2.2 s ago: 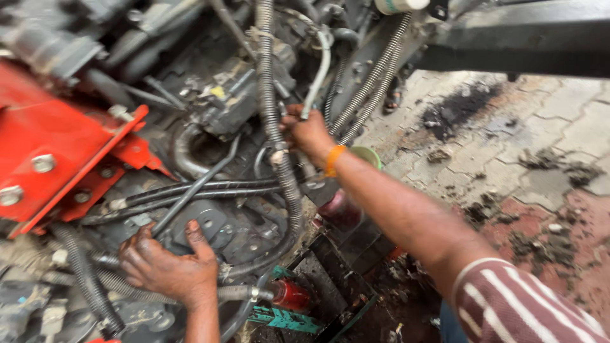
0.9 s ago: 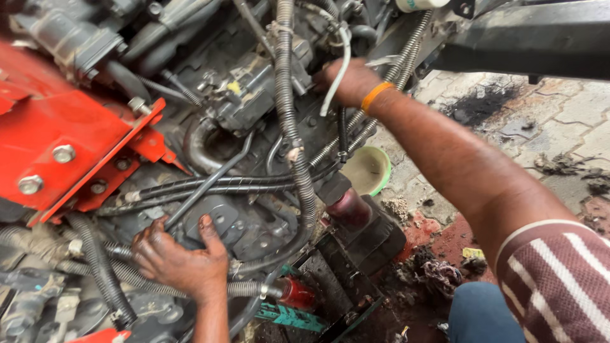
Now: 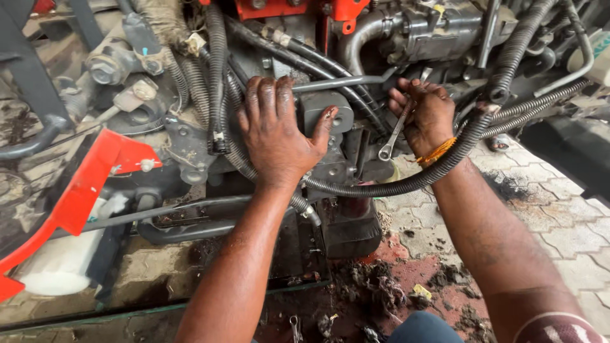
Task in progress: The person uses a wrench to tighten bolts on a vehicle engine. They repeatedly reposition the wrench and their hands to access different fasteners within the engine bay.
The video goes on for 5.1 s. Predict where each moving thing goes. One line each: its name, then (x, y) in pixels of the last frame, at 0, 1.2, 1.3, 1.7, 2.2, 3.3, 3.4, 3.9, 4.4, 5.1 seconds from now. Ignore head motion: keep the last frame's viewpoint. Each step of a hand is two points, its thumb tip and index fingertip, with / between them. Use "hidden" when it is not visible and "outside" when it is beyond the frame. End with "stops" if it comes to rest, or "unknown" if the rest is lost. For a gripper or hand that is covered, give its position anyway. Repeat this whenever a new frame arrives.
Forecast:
silver combination wrench: (403, 118) (414, 109) (459, 99) (478, 106) (437, 119) (471, 117) (442, 127) (384, 125) (445, 111) (439, 132)
left hand: (332, 108)/(285, 78) (336, 108)/(287, 79) (336, 108)/(287, 78) (336, 106)/(287, 78) (336, 108)/(288, 78) (325, 108)/(281, 84) (323, 109)/(282, 87) (302, 115)/(264, 101) (314, 111)/(271, 98) (329, 122)/(287, 85)
right hand: (418, 88)/(417, 87) (415, 84)/(410, 81) (437, 86)/(428, 85) (475, 93)/(472, 91) (440, 79)/(436, 80) (448, 102)/(441, 100) (437, 102)/(428, 97) (409, 84)/(408, 73) (429, 80)/(420, 83) (439, 96)/(430, 103)

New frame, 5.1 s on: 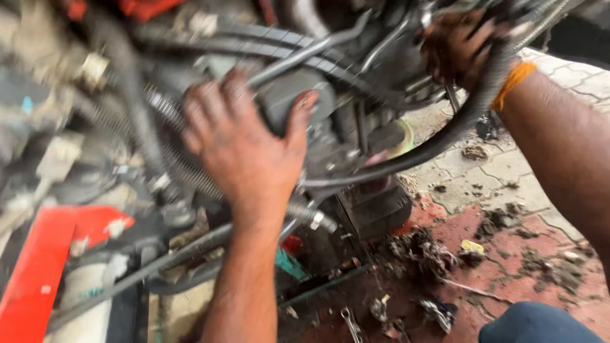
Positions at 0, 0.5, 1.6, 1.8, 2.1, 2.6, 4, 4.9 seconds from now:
silver combination wrench: (442, 67) (439, 57) hidden hidden hidden (466, 20) (411, 75) (437, 50)
left hand: (305, 102)/(237, 74) (312, 125)/(250, 69) (297, 127)/(253, 83) (302, 123)/(254, 83) (300, 119)/(244, 70) (306, 108)/(246, 70) (278, 105)/(222, 88) (269, 105)/(205, 96)
right hand: (430, 23)/(421, 36) (421, 7)/(414, 23) (446, 4)/(458, 20) (454, 0)/(464, 14) (454, 1)/(463, 10) (445, 3)/(454, 7) (407, 15)/(397, 23) (412, 9)/(404, 15)

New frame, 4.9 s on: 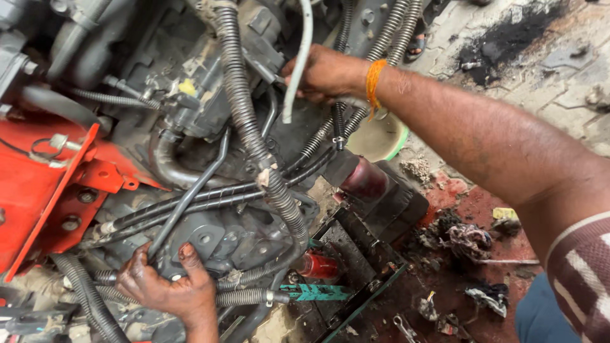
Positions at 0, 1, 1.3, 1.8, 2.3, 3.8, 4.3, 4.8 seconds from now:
silver combination wrench: (329, 95) (314, 125) (297, 146) (344, 16) (305, 115) (337, 28) (336, 76) (338, 78)
left hand: (188, 242)/(151, 250) (185, 245)/(150, 251) (187, 250)/(152, 255) (183, 245)/(150, 250) (180, 252)/(146, 260) (193, 238)/(152, 241) (197, 236)/(157, 240) (201, 234)/(157, 238)
right hand: (286, 80)/(284, 85) (278, 96)/(279, 99) (265, 95)/(266, 94) (301, 55)/(294, 49) (286, 94)/(281, 94) (303, 63)/(301, 52) (300, 83)/(300, 77) (309, 81)/(300, 82)

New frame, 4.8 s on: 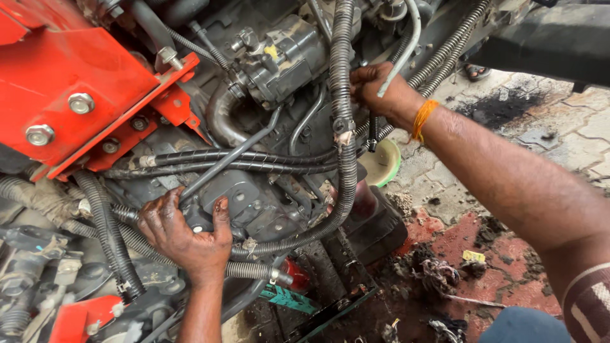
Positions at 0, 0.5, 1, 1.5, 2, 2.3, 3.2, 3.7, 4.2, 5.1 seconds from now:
silver combination wrench: (376, 93) (386, 67) (398, 52) (397, 50) (396, 49) (400, 60) (403, 66) (404, 50) (408, 52) (397, 50)
left hand: (226, 197)/(180, 190) (229, 200)/(184, 193) (231, 196)/(185, 186) (233, 192)/(187, 185) (236, 188)/(189, 181) (244, 183)/(193, 173) (246, 188)/(194, 177) (248, 189)/(197, 179) (248, 190)/(196, 181) (244, 193)/(196, 183)
right hand: (351, 89)/(342, 88) (366, 76)/(352, 63) (373, 70)/(377, 60) (375, 59)/(393, 55) (379, 57)/(394, 53) (366, 63)/(372, 58) (380, 63)/(375, 62) (384, 56)/(389, 52) (384, 57)/(386, 54) (376, 44)/(387, 51)

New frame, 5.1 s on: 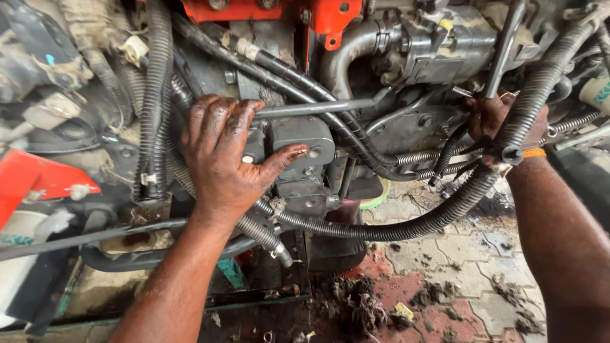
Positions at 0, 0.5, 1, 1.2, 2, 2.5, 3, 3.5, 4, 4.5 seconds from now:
silver combination wrench: (496, 110) (498, 126) (415, 146) (400, 134) (425, 137) (432, 140) (432, 136) (432, 137) (414, 138) (408, 136)
left hand: (304, 152)/(258, 110) (315, 141)/(263, 95) (316, 144)/(262, 99) (315, 142)/(263, 100) (306, 141)/(255, 98) (298, 144)/(250, 98) (293, 143)/(248, 102) (300, 135)/(255, 99) (306, 135)/(263, 99) (305, 131)/(262, 99)
right hand: (482, 91)/(485, 105) (480, 118)/(483, 120) (422, 121)/(417, 119) (415, 111)/(410, 110) (407, 140)/(421, 159) (415, 160)/(429, 153) (421, 162)/(427, 160) (444, 135)/(420, 148) (412, 125)/(405, 127) (412, 130)/(405, 134)

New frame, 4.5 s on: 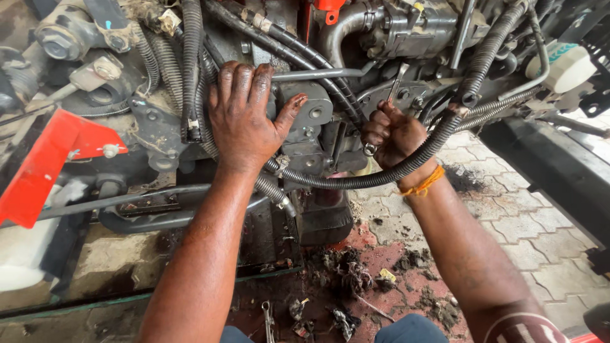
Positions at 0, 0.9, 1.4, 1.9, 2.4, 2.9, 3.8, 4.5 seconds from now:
silver combination wrench: (388, 107) (392, 104) (393, 106) (392, 106) (392, 105) (393, 104) (403, 119) (395, 124)
left hand: (306, 99)/(268, 72) (304, 100)/(268, 63) (302, 99)/(265, 65) (300, 101)/(262, 66) (300, 101)/(263, 68) (297, 100)/(260, 68) (276, 99)/(245, 76) (241, 100)/(208, 84)
right hand: (391, 102)/(385, 105) (378, 101)/(388, 111) (379, 100)/(388, 115) (378, 100)/(386, 117) (376, 100)/(388, 120) (377, 104)/(388, 120) (402, 120)/(393, 110) (395, 107)/(390, 103)

